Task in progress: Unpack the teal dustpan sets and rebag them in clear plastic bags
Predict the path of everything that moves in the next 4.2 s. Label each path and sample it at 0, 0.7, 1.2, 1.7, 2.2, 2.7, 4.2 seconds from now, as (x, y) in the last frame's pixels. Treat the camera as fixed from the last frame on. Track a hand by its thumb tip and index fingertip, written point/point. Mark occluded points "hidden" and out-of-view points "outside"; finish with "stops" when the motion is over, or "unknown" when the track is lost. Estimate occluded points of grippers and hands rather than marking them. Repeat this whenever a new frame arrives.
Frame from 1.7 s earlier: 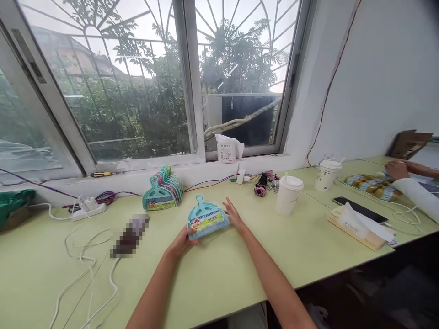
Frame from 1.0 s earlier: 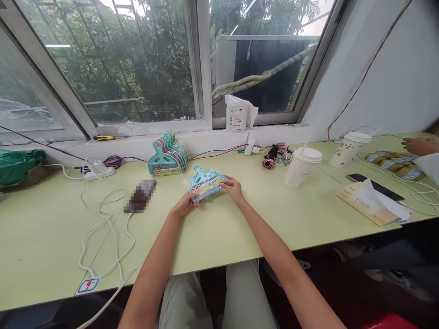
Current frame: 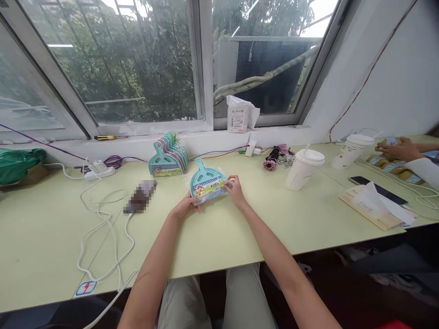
left hand: (203, 199)/(202, 191) (202, 198)/(202, 192) (204, 199)/(203, 191) (202, 189)/(201, 186) (199, 188)/(198, 194) (199, 189)/(197, 191) (197, 191)/(193, 192)
right hand: (223, 184)/(223, 188) (222, 187)/(224, 189) (221, 189)/(224, 179) (224, 187)/(229, 181) (224, 185)/(225, 180) (226, 185)/(225, 180) (223, 187)/(224, 185)

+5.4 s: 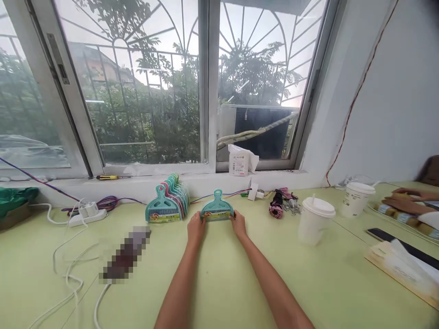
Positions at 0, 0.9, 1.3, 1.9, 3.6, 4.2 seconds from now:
bagged teal dustpan set: (217, 208) (216, 188) stops
teal dustpan: (163, 207) (163, 207) (163, 207) (163, 207) (176, 209) (211, 231)
small teal brush with blue bristles: (163, 209) (163, 209) (163, 209) (163, 209) (178, 211) (212, 234)
yellow printed label card: (164, 218) (164, 218) (164, 218) (164, 218) (175, 222) (211, 242)
clear plastic bag: (163, 210) (163, 210) (163, 210) (163, 210) (177, 213) (212, 239)
left hand: (203, 218)/(203, 215) (204, 197)/(203, 195) (205, 198)/(203, 196) (203, 212)/(202, 205) (165, 210)/(163, 205) (197, 232)/(202, 234)
right hand: (231, 216)/(229, 215) (226, 194)/(227, 195) (227, 194)/(227, 196) (232, 202)/(236, 199) (230, 235)/(224, 234) (227, 235)/(225, 232)

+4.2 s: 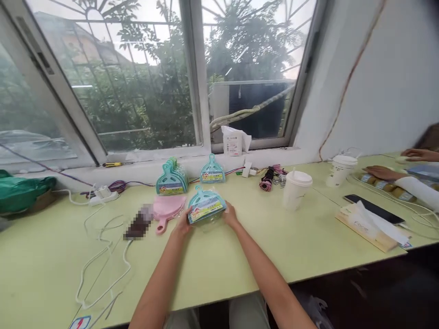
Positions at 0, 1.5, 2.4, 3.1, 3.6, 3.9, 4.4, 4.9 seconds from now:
teal dustpan: (206, 205) (210, 200) (201, 201) (205, 199) (202, 206) (219, 193) (205, 201) (192, 205)
small teal brush with blue bristles: (206, 207) (210, 200) (201, 202) (206, 200) (203, 205) (220, 193) (206, 201) (193, 207)
yellow printed label card: (206, 213) (210, 206) (204, 209) (208, 207) (208, 210) (223, 199) (207, 208) (236, 197)
clear plastic bag: (206, 210) (210, 203) (202, 207) (204, 204) (193, 203) (128, 203) (127, 220) (127, 220)
bagged pink dustpan set: (168, 208) (168, 184) stops
left hand: (193, 205)/(198, 207) (176, 184)/(157, 175) (194, 206)/(190, 205) (196, 206)/(194, 203) (179, 206)/(182, 205) (131, 221)/(122, 220) (186, 205)/(193, 203) (177, 206)/(182, 207)
right hand: (219, 207)/(217, 205) (219, 204)/(221, 199) (218, 199)/(221, 195) (212, 208)/(216, 206) (212, 209)/(213, 203) (225, 202)/(227, 197) (213, 209)/(215, 203) (237, 199)/(232, 201)

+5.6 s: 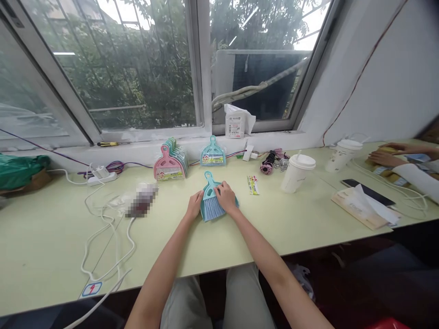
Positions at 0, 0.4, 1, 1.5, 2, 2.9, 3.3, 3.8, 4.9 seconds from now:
teal dustpan: (217, 201) (199, 192) (198, 201) (225, 199) (223, 198) (217, 195) (196, 186) (195, 186) (206, 187)
small teal brush with blue bristles: (212, 200) (234, 186) (235, 201) (223, 199) (223, 199) (217, 196) (197, 187) (196, 187) (207, 187)
yellow printed label card: (252, 185) (252, 185) (252, 185) (252, 185) (252, 185) (252, 185) (227, 188) (221, 193) (212, 192)
left hand: (204, 191)/(206, 198) (186, 189)/(189, 192) (185, 195)/(184, 197) (210, 199)/(211, 206) (202, 200)/(209, 197) (213, 199)/(209, 190) (188, 189)/(186, 187) (189, 191)/(184, 188) (205, 196)/(197, 189)
right hand: (215, 188)/(216, 192) (236, 175)/(229, 184) (230, 194)/(234, 192) (218, 197)/(217, 195) (215, 199)/(214, 197) (232, 182)/(230, 180) (234, 194)/(224, 193) (219, 194)/(219, 188) (212, 191)/(224, 178)

